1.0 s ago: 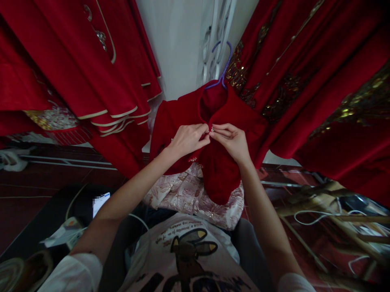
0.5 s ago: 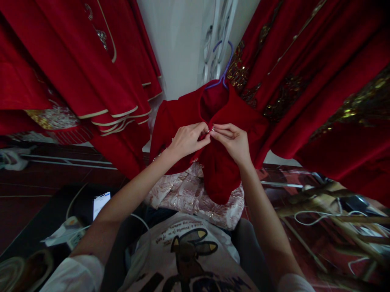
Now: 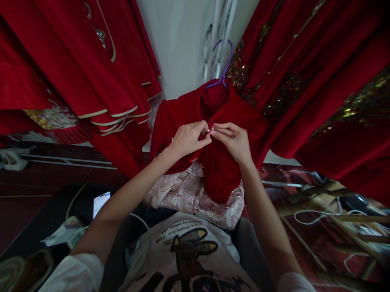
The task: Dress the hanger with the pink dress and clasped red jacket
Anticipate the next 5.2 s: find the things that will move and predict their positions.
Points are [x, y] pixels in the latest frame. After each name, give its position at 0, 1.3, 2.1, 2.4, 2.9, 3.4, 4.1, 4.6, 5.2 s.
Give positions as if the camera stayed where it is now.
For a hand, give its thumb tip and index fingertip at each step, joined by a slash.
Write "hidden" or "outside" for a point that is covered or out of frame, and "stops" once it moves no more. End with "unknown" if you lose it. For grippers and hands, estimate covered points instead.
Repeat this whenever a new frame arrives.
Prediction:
left hand: [207, 135]/[206, 134] [208, 135]/[208, 136] [201, 134]/[202, 136] [208, 140]/[211, 137] [209, 141]/[212, 138] [178, 145]/[176, 138] [181, 142]/[180, 136] [183, 141]/[182, 137] [182, 139]/[178, 136]
right hand: [212, 134]/[214, 126] [210, 134]/[212, 124] [215, 136]/[219, 125] [204, 155]/[216, 136] [225, 159]/[221, 148] [191, 145]/[186, 140] [189, 137]/[184, 134] [186, 138]/[183, 135] [184, 141]/[190, 134]

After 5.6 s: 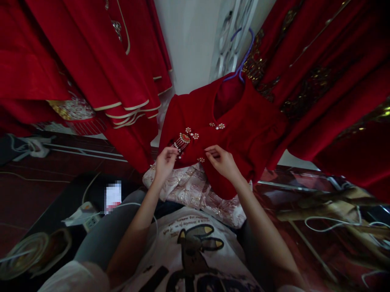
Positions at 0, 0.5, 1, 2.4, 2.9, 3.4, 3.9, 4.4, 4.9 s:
left hand: [177, 153]/[177, 151] [183, 164]/[185, 161] [187, 163]/[186, 160] [185, 163]/[188, 159] [189, 163]/[188, 162] [185, 145]/[185, 143] [189, 135]/[191, 135] [192, 136]/[192, 136] [193, 138]/[193, 138]
right hand: [208, 155]/[206, 154] [203, 162]/[204, 159] [191, 162]/[191, 160] [198, 160]/[196, 159] [195, 165]/[195, 161] [194, 165]/[196, 163] [204, 165]/[203, 164] [205, 165]/[204, 163] [205, 169]/[205, 167]

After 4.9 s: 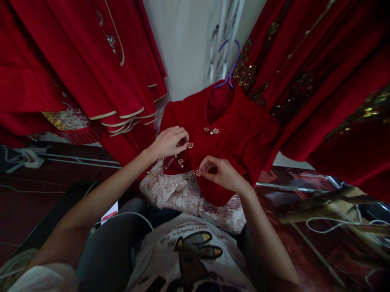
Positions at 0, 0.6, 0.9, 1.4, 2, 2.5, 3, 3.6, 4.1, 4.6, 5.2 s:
red jacket with pearl clasps: [216, 140] [217, 140] [219, 142] [216, 140] [215, 146] [221, 109] [160, 154] stops
pink brocade dress: [189, 199] [189, 199] [189, 199] [189, 199] [189, 199] [189, 199] [203, 174] [206, 174] [204, 184] [208, 182] [209, 180]
left hand: [188, 143]/[187, 142] [212, 134]/[212, 129] [213, 133]/[213, 131] [213, 129]/[212, 129] [189, 120]/[191, 107] [167, 90]/[168, 92] unknown
right hand: [200, 173]/[200, 171] [201, 178]/[202, 177] [204, 179]/[203, 177] [202, 181]/[202, 177] [204, 118]/[226, 110] [264, 113]/[268, 120] [271, 113]/[269, 118] [278, 116]/[276, 114] [265, 148]/[264, 150] [282, 142]/[280, 141] [285, 146]/[285, 145]

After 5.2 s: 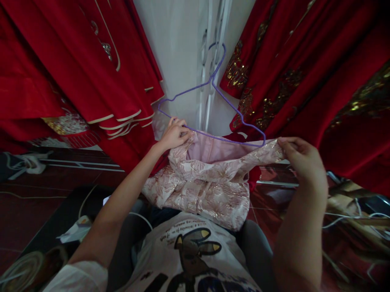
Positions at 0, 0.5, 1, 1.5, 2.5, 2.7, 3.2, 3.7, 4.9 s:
red jacket with pearl clasps: [158, 165] [158, 165] [158, 165] [158, 165] [158, 165] [158, 165] [155, 157] hidden [177, 124]
purple wire hanger: [212, 80] [216, 81] [220, 80] [221, 80] [221, 80] [223, 79] [219, 81] [219, 82] [216, 79]
left hand: [192, 134]/[190, 136] [198, 140]/[197, 141] [197, 134]/[196, 136] [146, 122]/[153, 126] [153, 115]/[156, 116] [174, 100]/[175, 102] [167, 138]/[164, 142] unknown
right hand: [277, 141]/[277, 141] [278, 126]/[278, 124] [257, 107]/[256, 106] [259, 106]/[259, 106] [259, 105]/[259, 105] [255, 108]/[254, 109] [249, 110]/[248, 113] [249, 110]/[249, 113] [244, 103]/[245, 115]

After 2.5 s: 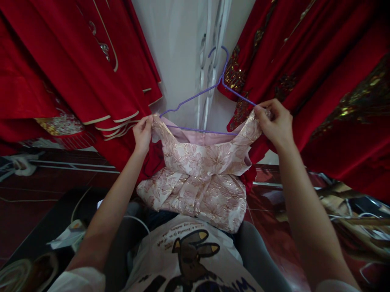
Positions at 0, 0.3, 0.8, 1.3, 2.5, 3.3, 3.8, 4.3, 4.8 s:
red jacket with pearl clasps: [154, 160] [154, 160] [153, 159] hidden [176, 127] [177, 127] [180, 124] [190, 120] [212, 114]
left hand: [152, 117]/[155, 117] [174, 103]/[175, 104] [165, 140]/[162, 144] unknown
right hand: [257, 109]/[257, 109] [253, 112]/[251, 113] [246, 114]/[245, 116] [247, 114]/[246, 117] [242, 107]/[243, 118] [229, 90]/[221, 112] [224, 111]/[221, 113] [234, 110]/[233, 106] [280, 108]/[286, 104]

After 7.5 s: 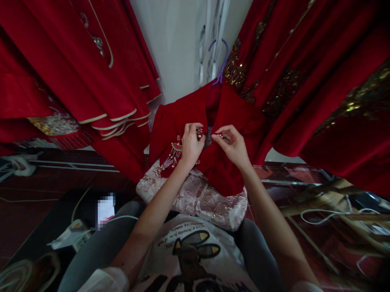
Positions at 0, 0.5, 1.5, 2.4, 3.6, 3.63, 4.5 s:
red jacket with pearl clasps: [210, 146] [209, 143] [208, 142] [209, 142] [208, 138] stops
left hand: [202, 135]/[203, 128] [199, 135]/[202, 127] [206, 135]/[205, 134] [208, 136]/[209, 137] [187, 149]/[184, 145] [185, 149]/[181, 144] [185, 146]/[184, 141]
right hand: [212, 136]/[217, 133] [212, 139]/[209, 131] [211, 133]/[210, 128] [210, 134]/[212, 128] [216, 166]/[214, 145] [212, 166]/[211, 145] [188, 144]/[188, 136]

